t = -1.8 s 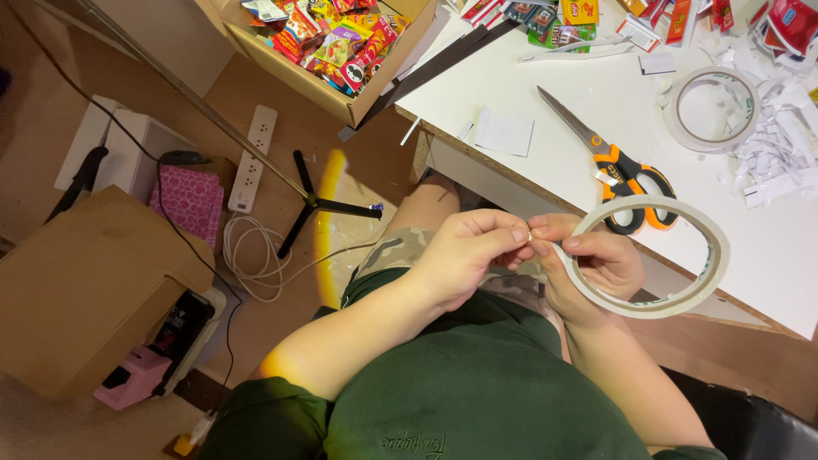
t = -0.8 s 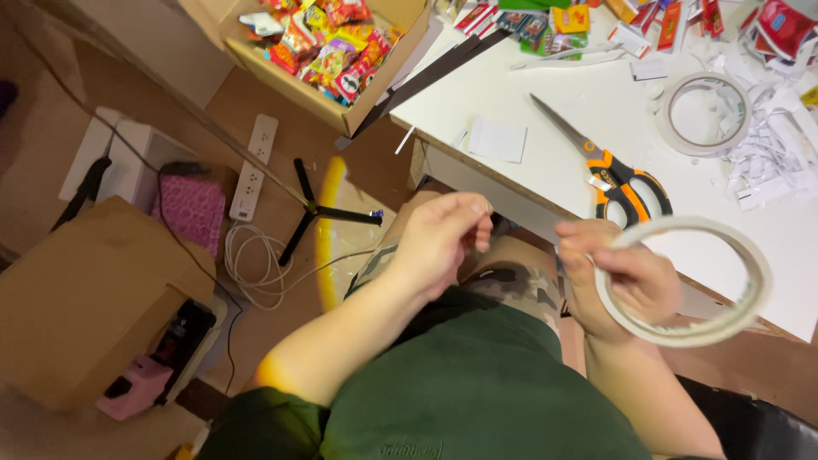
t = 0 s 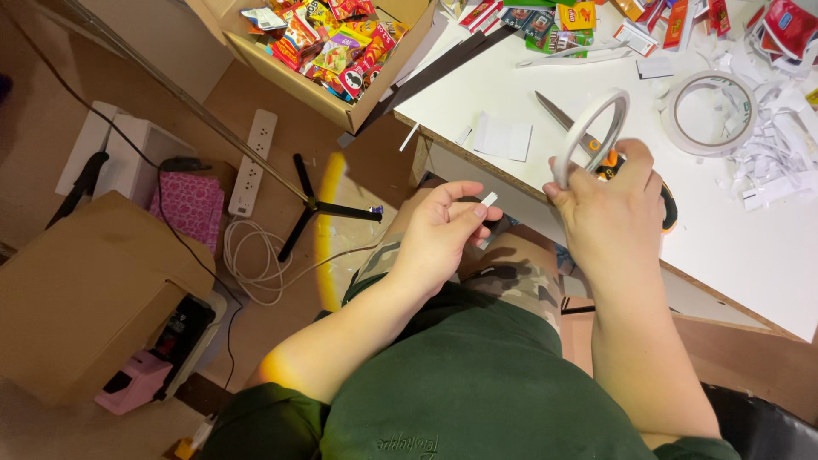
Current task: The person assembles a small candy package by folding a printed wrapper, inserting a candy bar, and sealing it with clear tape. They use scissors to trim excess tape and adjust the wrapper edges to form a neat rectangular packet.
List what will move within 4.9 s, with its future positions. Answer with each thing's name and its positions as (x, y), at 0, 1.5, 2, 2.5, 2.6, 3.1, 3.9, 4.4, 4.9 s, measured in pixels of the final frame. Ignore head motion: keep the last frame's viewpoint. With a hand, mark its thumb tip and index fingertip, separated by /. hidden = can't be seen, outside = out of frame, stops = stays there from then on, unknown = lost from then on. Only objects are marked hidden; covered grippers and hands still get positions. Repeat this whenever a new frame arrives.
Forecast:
white double-sided tape roll: (592, 138) (596, 117) stops
small black strip (miniature candy bar): (488, 201) (513, 223) (507, 216) (506, 222) (506, 222) (509, 228) (498, 205) (508, 210) (512, 215)
left hand: (482, 207)/(479, 189) (499, 221)/(511, 227) (495, 213)/(504, 225) (498, 224)/(501, 232) (499, 227)/(503, 232) (500, 228)/(506, 230) (481, 210)/(489, 214) (491, 209)/(501, 211) (502, 214)/(504, 215)
right hand: (551, 183)/(568, 169) (529, 200)/(514, 228) (512, 217)/(513, 215) (514, 228)/(511, 230) (514, 229)/(512, 230) (522, 230)/(511, 232) (600, 157)/(589, 166) (520, 211)/(517, 210) (522, 211)/(521, 215)

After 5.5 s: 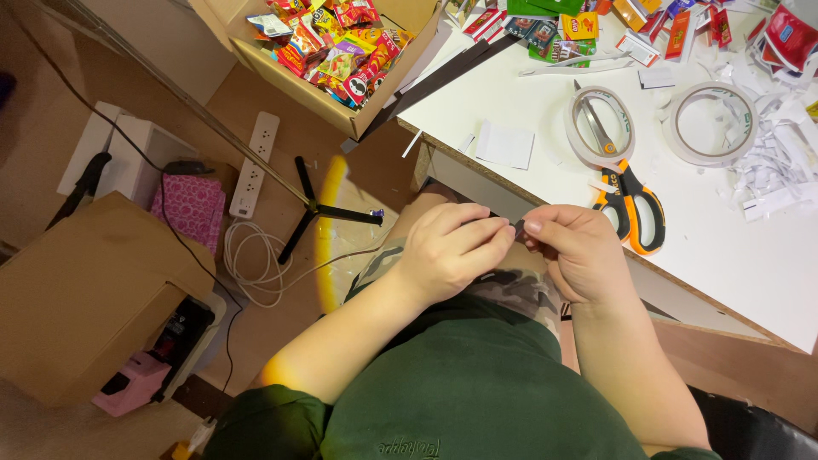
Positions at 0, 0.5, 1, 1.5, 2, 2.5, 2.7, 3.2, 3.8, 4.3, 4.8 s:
small black strip (miniature candy bar): (519, 226) (524, 187) (509, 176) (520, 208) (528, 220) (524, 219) (518, 219) (510, 224) (514, 224) stops
printed paper wrapper with white back: (505, 146) (505, 146) (491, 166) (512, 205) (523, 221) (522, 216) (517, 219) (515, 229) stops
left hand: (506, 231)/(509, 234) (483, 197)/(491, 190) (485, 182)/(484, 177) (502, 214)/(504, 198) (510, 235)/(513, 215) (519, 226)/(516, 210) (511, 224)/(509, 213) (498, 221)/(505, 218) (504, 223)/(500, 239) (497, 231)/(496, 253) (495, 229)/(498, 249)
right hand: (527, 225)/(525, 228) (535, 187)/(537, 188) (525, 174)/(522, 173) (534, 205)/(536, 209) (540, 216)/(542, 220) (534, 214)/(537, 220) (527, 216)/(539, 219) (519, 214)/(515, 222) (514, 216)/(510, 227) (527, 216)/(515, 234) (505, 225)/(508, 232)

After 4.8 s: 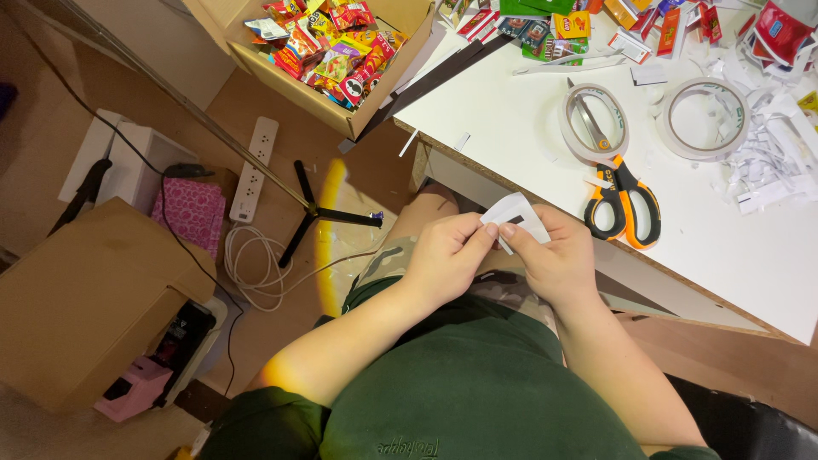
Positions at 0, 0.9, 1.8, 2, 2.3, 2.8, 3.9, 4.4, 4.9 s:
small black strip (miniature candy bar): (514, 221) (501, 203) (506, 208) (502, 204) (507, 208) (505, 207) (498, 207) stops
printed paper wrapper with white back: (515, 221) (505, 203) (510, 206) (506, 202) (511, 204) (507, 203) (498, 204) stops
left hand: (490, 225)/(494, 245) (482, 215)/(490, 223) (487, 232)/(499, 233) (484, 230)/(499, 228) (487, 233)/(502, 234) (490, 230)/(506, 232) (493, 227)/(494, 233) (488, 229)/(495, 231) (492, 235)/(499, 237)

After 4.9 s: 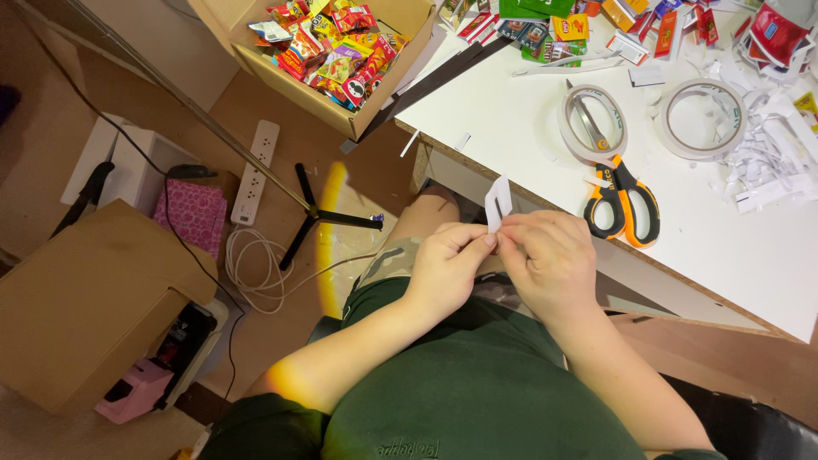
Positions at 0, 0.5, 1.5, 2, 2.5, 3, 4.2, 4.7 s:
small black strip (miniature candy bar): (497, 207) (497, 211) (509, 204) (507, 211) (506, 217) (506, 222) (494, 207) hidden
printed paper wrapper with white back: (497, 204) (494, 212) (511, 202) (506, 210) (507, 219) (504, 219) (498, 207) (507, 222)
left hand: (493, 234)/(500, 236) (491, 230)/(499, 241) (496, 230)/(493, 231) (496, 239)/(497, 243) (498, 246)/(496, 254) (487, 242)/(490, 240) (469, 214)/(468, 223) (480, 207)/(489, 207)
right hand: (503, 228)/(505, 233) (509, 232)/(511, 235) (513, 230)/(513, 233) (510, 241)/(512, 243) (513, 250)/(512, 254) (534, 240)/(532, 246) (568, 182)/(570, 170) (512, 237)/(519, 224)

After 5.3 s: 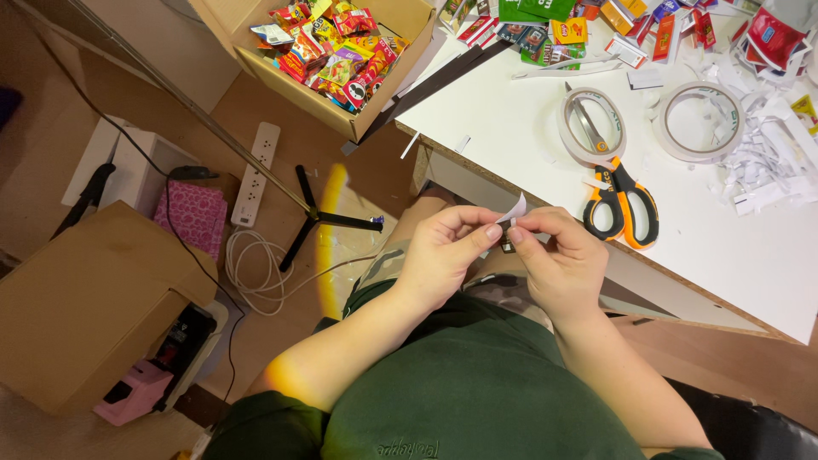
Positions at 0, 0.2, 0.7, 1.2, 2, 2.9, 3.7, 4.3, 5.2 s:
printed paper wrapper with white back: (510, 221) (510, 220) (509, 218) (505, 210) (507, 223) (498, 216) (497, 220) (481, 205) (499, 214)
left hand: (500, 226)/(498, 212) (494, 223)/(495, 214) (489, 216)/(493, 210) (486, 216)/(489, 212) (489, 221)/(493, 226) (484, 229)/(489, 222) (483, 233)/(491, 231) (455, 210)/(462, 209) (469, 213)/(472, 211)
right hand: (510, 229)/(520, 225) (504, 228)/(515, 226) (501, 224)/(509, 223) (493, 235)/(501, 226) (495, 236)/(500, 244) (497, 229)/(498, 229) (498, 232)/(498, 230) (536, 216)/(534, 217) (522, 222)/(525, 183)

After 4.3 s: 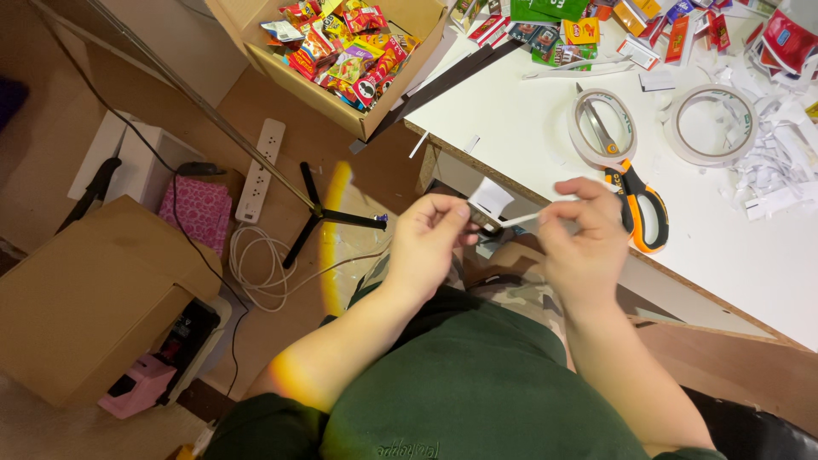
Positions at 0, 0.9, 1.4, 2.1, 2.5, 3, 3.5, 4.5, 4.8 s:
printed paper wrapper with white back: (489, 206) (508, 215) (513, 226) (510, 230) (506, 223) (497, 230) (501, 234) stops
left hand: (463, 210)/(470, 210) (477, 213)/(479, 211) (484, 220)/(487, 215) (483, 225)/(484, 224) stops
right hand: (544, 218)/(543, 219) (530, 224)/(535, 184) (504, 241)/(515, 202) (522, 224)/(522, 209) (497, 231)/(516, 206) (512, 232)/(503, 224) (511, 238)/(499, 231) (515, 236)/(517, 228) (513, 241)/(511, 238)

